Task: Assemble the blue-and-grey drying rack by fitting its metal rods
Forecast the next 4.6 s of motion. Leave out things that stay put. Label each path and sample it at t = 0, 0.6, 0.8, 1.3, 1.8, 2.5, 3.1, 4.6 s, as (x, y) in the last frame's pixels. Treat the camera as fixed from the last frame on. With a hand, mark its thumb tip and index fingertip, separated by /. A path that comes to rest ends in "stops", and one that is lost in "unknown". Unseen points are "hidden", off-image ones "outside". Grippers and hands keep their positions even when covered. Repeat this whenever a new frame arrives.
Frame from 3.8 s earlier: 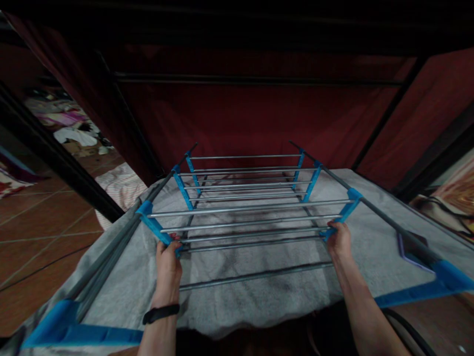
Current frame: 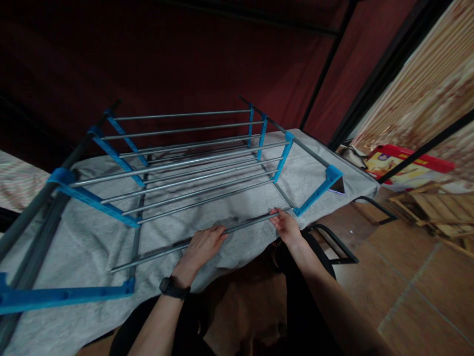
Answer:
grey metal rod: (216, 234) (223, 227) (222, 231) (226, 231) (228, 233) (234, 233) (233, 232) (228, 229)
left hand: (226, 236)/(226, 235) (207, 238)/(207, 234) (199, 245)/(199, 240) (200, 248)/(202, 244) (197, 251)/(202, 245) (202, 256)/(207, 248) (194, 257)/(204, 246) (198, 248)/(197, 242)
right hand: (279, 210)/(278, 209) (274, 205)/(276, 205) (272, 210)/(274, 210) (270, 212)/(270, 213) (269, 212)/(272, 215) (274, 214)/(277, 214) (274, 213)/(275, 211) (272, 207)/(274, 208)

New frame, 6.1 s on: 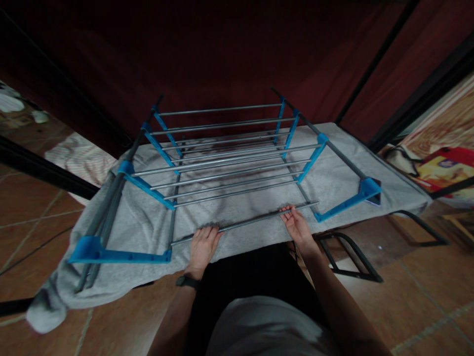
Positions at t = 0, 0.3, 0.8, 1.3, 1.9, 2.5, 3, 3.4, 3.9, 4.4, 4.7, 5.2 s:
right hand: (292, 207)/(293, 208) (291, 210)/(292, 206) (291, 209)/(292, 208) (292, 208)/(292, 207) (291, 209)/(292, 209) (292, 208)/(294, 210) (293, 206)/(294, 209) (301, 205)/(296, 209) (308, 206)/(297, 210) stops

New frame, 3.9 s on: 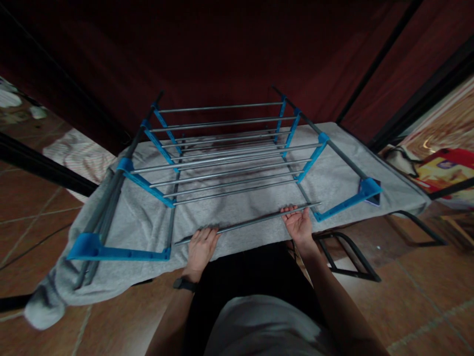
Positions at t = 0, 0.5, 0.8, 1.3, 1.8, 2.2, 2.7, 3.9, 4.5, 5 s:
grey metal rod: (250, 222) (249, 222) (248, 222) (248, 221) (249, 222) (249, 223) (248, 223) (257, 223) (265, 221) (257, 223)
left hand: (219, 236)/(219, 231) (219, 236)/(218, 230) (220, 236)/(218, 232) (220, 235)/(218, 232) (220, 237)/(218, 233) (220, 237)/(217, 233) (220, 237)/(218, 234) (223, 238)/(221, 231) (239, 237)/(239, 231) (240, 237)/(239, 230)
right hand: (308, 205)/(297, 209) (308, 205)/(297, 209) (306, 204)/(296, 209) (307, 205)/(297, 209) (307, 205)/(296, 209) (307, 205)/(297, 209) (307, 206)/(296, 208) (271, 219)/(271, 218) (259, 227)/(255, 224) (257, 222)/(255, 222)

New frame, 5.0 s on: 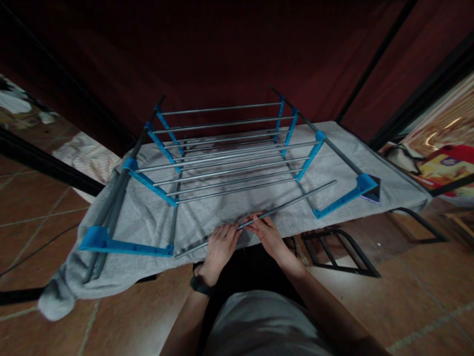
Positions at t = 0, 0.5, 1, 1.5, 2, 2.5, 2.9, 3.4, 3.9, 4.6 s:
grey metal rod: (256, 220) (261, 218) (259, 218) (249, 219) (242, 219) (283, 178) (325, 142) (221, 207) (239, 222) (242, 225)
left hand: (239, 234)/(239, 227) (223, 239)/(222, 234) (218, 245)/(217, 240) (211, 254)/(210, 246) (212, 250)/(214, 239) (224, 241)/(224, 231) (228, 242)/(231, 236) (229, 250)/(237, 240) (226, 239)/(229, 226) (221, 237)/(224, 229)
right hand: (256, 218)/(253, 218) (279, 208)/(276, 212) (276, 208)/(275, 207) (264, 203)/(263, 205) (257, 205)/(257, 205) (272, 185)/(268, 179) (312, 150)/(308, 132) (236, 209)/(227, 204) (244, 226)/(236, 221) (263, 222)/(256, 219)

